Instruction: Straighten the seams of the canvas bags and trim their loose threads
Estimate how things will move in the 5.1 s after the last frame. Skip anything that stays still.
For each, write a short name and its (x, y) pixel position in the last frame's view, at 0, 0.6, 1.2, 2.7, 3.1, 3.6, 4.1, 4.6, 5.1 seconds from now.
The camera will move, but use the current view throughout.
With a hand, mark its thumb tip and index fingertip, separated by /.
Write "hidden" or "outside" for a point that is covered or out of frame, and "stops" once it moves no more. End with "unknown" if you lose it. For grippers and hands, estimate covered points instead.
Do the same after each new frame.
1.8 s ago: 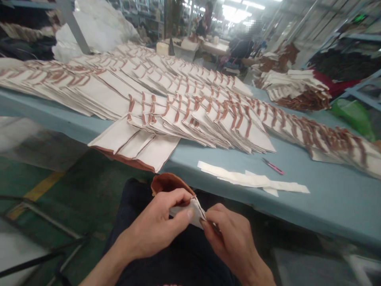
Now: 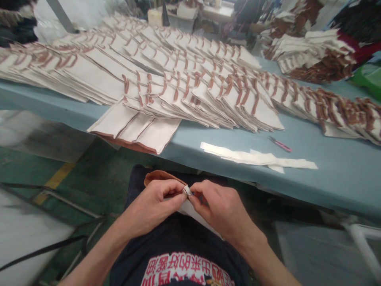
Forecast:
cream canvas bag with brown trim: (188, 207) (189, 208) (189, 210) (193, 234) (191, 221) (183, 205) (182, 202) (178, 217) (179, 204)
left hand: (188, 195)/(190, 202) (182, 192)/(183, 199) (182, 196)/(190, 198) (192, 209)/(193, 218) (190, 198)/(186, 212) (183, 189)/(183, 205) (191, 192)/(181, 209) (184, 194)/(181, 214) (191, 181)/(188, 193)
right hand: (192, 194)/(192, 198) (186, 187)/(191, 194) (193, 194)/(197, 201) (183, 210)/(203, 208) (191, 188)/(198, 202) (197, 202)/(195, 209) (187, 197)/(194, 204) (189, 219)/(194, 212) (186, 208)/(200, 205)

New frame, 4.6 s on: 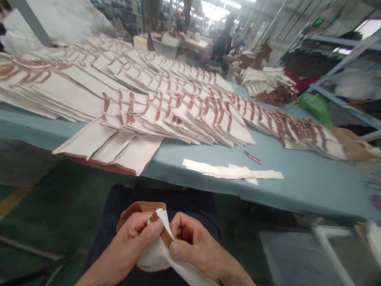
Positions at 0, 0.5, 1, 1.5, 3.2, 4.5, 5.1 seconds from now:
cream canvas bag with brown trim: (158, 248) (159, 232) (167, 220) (164, 213) (180, 213) (173, 232) (153, 230)
white fabric strip: (233, 172) (233, 172) (233, 172) (231, 172) (292, 167) (178, 201) (162, 208)
left hand: (163, 221)/(160, 245) (171, 205)/(169, 217) (166, 194)/(161, 214) (162, 199)/(160, 210) (190, 177)/(192, 162) (178, 211)/(173, 215) (141, 194)/(145, 220)
right hand: (167, 252)/(175, 239) (165, 237)/(182, 230) (170, 207)/(177, 204) (188, 160)/(188, 163) (314, 140)/(307, 139) (183, 192)/(181, 189) (159, 206)/(165, 216)

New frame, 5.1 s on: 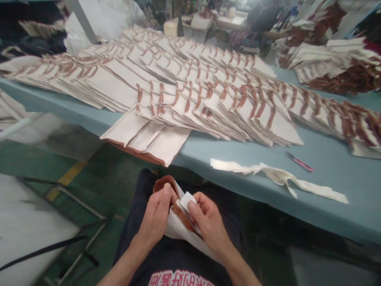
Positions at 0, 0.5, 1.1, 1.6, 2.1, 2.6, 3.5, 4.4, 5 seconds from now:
cream canvas bag with brown trim: (177, 220) (166, 223) (181, 208) (179, 218) (174, 211) (172, 216) (174, 219) (175, 221) (173, 225)
white fabric strip: (188, 202) (173, 220) (181, 281) (184, 209) (184, 202) (183, 211) (185, 208) (184, 212) (180, 224)
left hand: (170, 185)/(172, 210) (168, 223)/(165, 233) (178, 194)/(180, 206) (181, 188)/(180, 201) (180, 184)/(178, 207) (170, 182)/(181, 211) (177, 209)/(182, 205) (176, 208)/(180, 211) (173, 211)/(175, 217)
right hand: (187, 201)/(191, 211) (172, 215)/(176, 226) (179, 263)/(186, 280) (186, 203)/(189, 212) (190, 196)/(195, 212) (191, 206)/(195, 221) (190, 203)/(194, 217) (189, 204)/(192, 216) (184, 205)/(185, 216)

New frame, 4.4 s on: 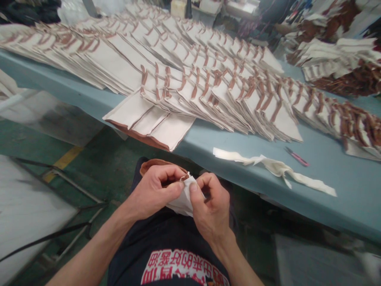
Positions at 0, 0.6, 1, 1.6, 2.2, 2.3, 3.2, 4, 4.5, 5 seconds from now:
cream canvas bag with brown trim: (177, 202) (175, 205) (181, 208) (184, 211) (196, 208) (202, 210) (210, 213) (198, 211) (194, 212) (197, 197)
white fabric strip: (189, 191) (186, 200) (193, 213) (202, 229) (196, 227) (193, 224) (195, 222) (204, 236) (207, 239) (198, 230)
left hand: (182, 186)/(185, 190) (179, 189)/(181, 195) (176, 190)/(182, 198) (184, 188)/(191, 199) (188, 182)/(194, 186) (189, 181)/(196, 185) (196, 188)/(209, 194) (196, 190)/(206, 189) (211, 198)/(189, 198) (198, 174)/(199, 181)
right hand: (195, 183)/(197, 195) (190, 184)/(191, 193) (183, 185)/(191, 194) (195, 186)/(188, 174) (201, 181)/(209, 195) (202, 180)/(208, 194) (208, 180)/(210, 196) (205, 198)/(209, 209) (208, 203)/(212, 217) (205, 192)/(208, 204)

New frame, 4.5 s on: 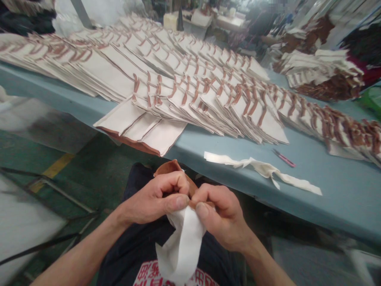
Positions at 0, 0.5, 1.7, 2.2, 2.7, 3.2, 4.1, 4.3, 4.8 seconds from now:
cream canvas bag with brown trim: (177, 216) (181, 201) (198, 213) (195, 215) (196, 221) (198, 225) (192, 217) (189, 216) (191, 211)
white fabric strip: (189, 242) (181, 233) (182, 232) (176, 235) (181, 244) (184, 247) (180, 252) (181, 246) (179, 232)
left hand: (192, 202)/(175, 202) (179, 179)/(184, 185) (196, 194)/(179, 207) (193, 200)/(177, 209) (199, 204)/(173, 217) (201, 196)/(177, 216) (194, 205)/(172, 220) (196, 197)/(169, 214) (197, 191)/(164, 202)
right hand: (191, 207)/(196, 220) (189, 196)/(193, 207) (206, 186)/(204, 210) (195, 190)/(214, 209) (197, 198)/(210, 218) (207, 207)/(201, 224) (198, 202)/(204, 223) (193, 189)/(203, 209) (194, 180)/(202, 200)

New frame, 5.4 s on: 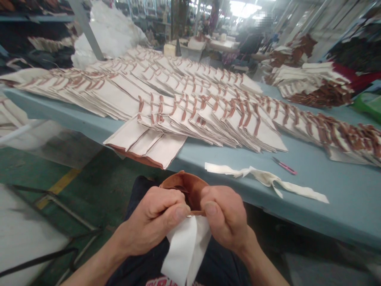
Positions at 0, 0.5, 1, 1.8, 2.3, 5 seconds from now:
cream canvas bag with brown trim: (193, 222) (191, 225) (190, 224) (184, 227) (188, 228) outside
left hand: (188, 206)/(171, 228) (190, 206)/(167, 230) (190, 224)/(166, 243) (193, 215)/(174, 239) (189, 212)/(173, 227) outside
right hand: (208, 200)/(207, 222) (202, 203)/(206, 225) (201, 204)/(203, 224) (191, 218)/(205, 238) (192, 207)/(195, 228) unknown

